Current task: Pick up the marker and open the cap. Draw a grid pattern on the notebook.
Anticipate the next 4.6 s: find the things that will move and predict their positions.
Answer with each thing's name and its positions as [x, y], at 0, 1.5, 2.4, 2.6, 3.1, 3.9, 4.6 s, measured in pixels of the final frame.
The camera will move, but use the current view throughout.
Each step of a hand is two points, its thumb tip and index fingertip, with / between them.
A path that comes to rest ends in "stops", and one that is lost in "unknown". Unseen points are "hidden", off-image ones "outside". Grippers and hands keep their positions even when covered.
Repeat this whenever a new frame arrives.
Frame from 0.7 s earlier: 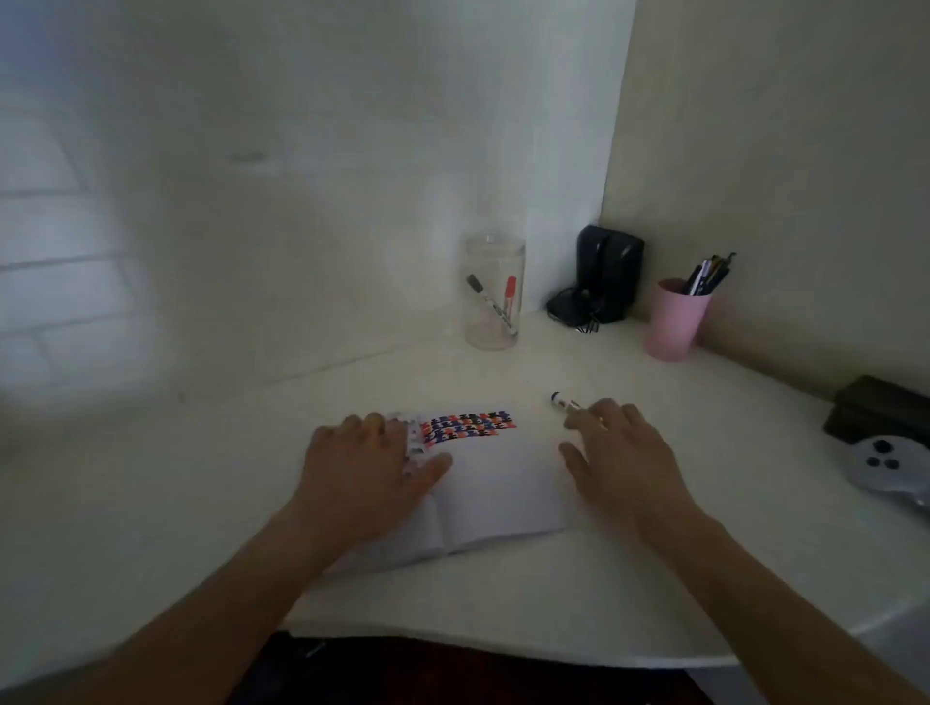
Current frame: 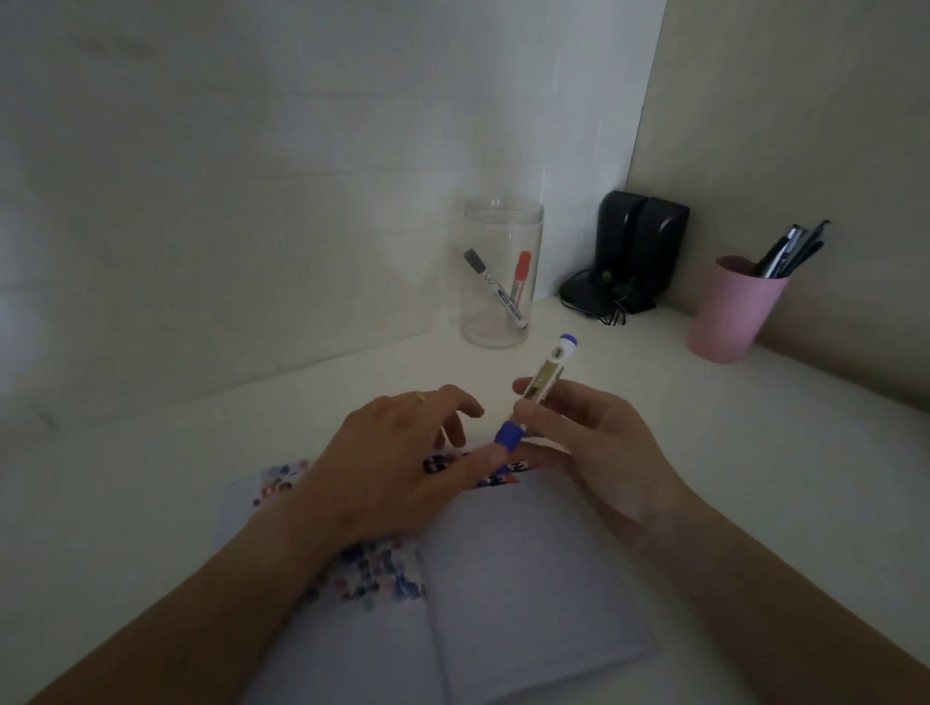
white marker with blue end: [542, 382] [618, 382] [598, 424] [593, 426] [595, 425] [592, 426] [611, 410]
blue marker cap: [507, 438] [446, 402] [453, 445] stops
left hand: [506, 445]/[488, 414] [439, 404]/[441, 426] [485, 520]/[473, 448] stops
right hand: [522, 407]/[515, 392] [589, 377]/[566, 394] [543, 451]/[544, 455] [538, 449]/[542, 455] [542, 450]/[546, 456] [541, 455]/[543, 461] [558, 417]/[556, 423]

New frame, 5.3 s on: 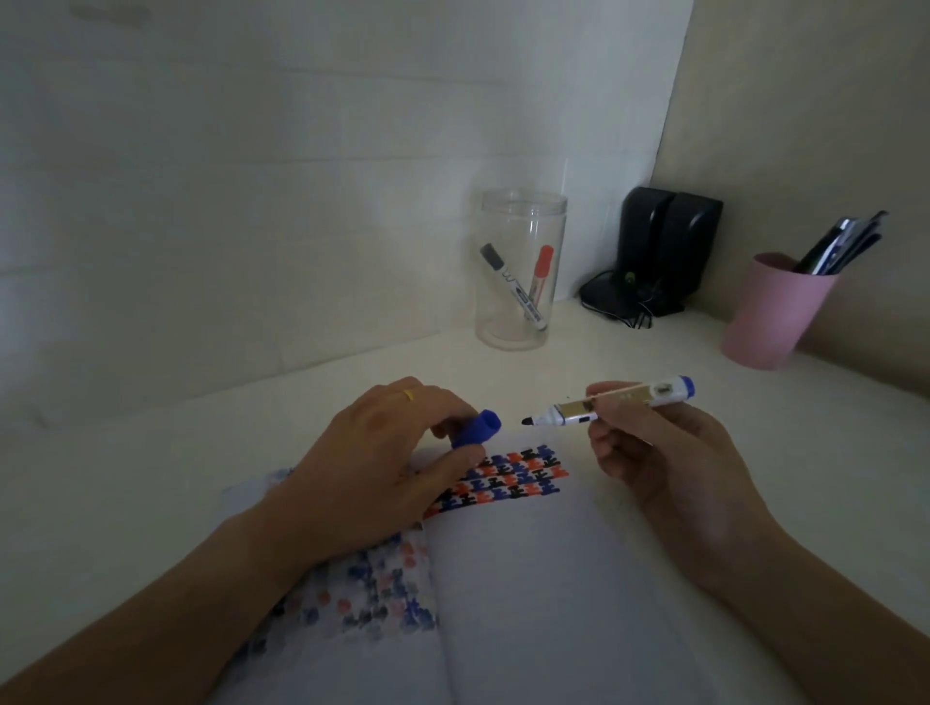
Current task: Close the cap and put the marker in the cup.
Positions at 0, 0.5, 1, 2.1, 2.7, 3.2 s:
white marker with blue end: [613, 403] [596, 410] [587, 423] [560, 421] [550, 230] [528, 181]
blue marker cap: [477, 429] [477, 428] [483, 428] [483, 443] [508, 289] [522, 231]
left hand: [482, 449]/[478, 425] [484, 440]/[483, 416] [486, 445]/[483, 412] [494, 452]/[487, 432] [424, 394]/[429, 399] [413, 385]/[410, 380]
right hand: [607, 408]/[581, 404] [600, 417]/[574, 406] [586, 429]/[561, 416] [569, 437]/[555, 398] [576, 203]/[605, 156] [539, 146]/[540, 128]

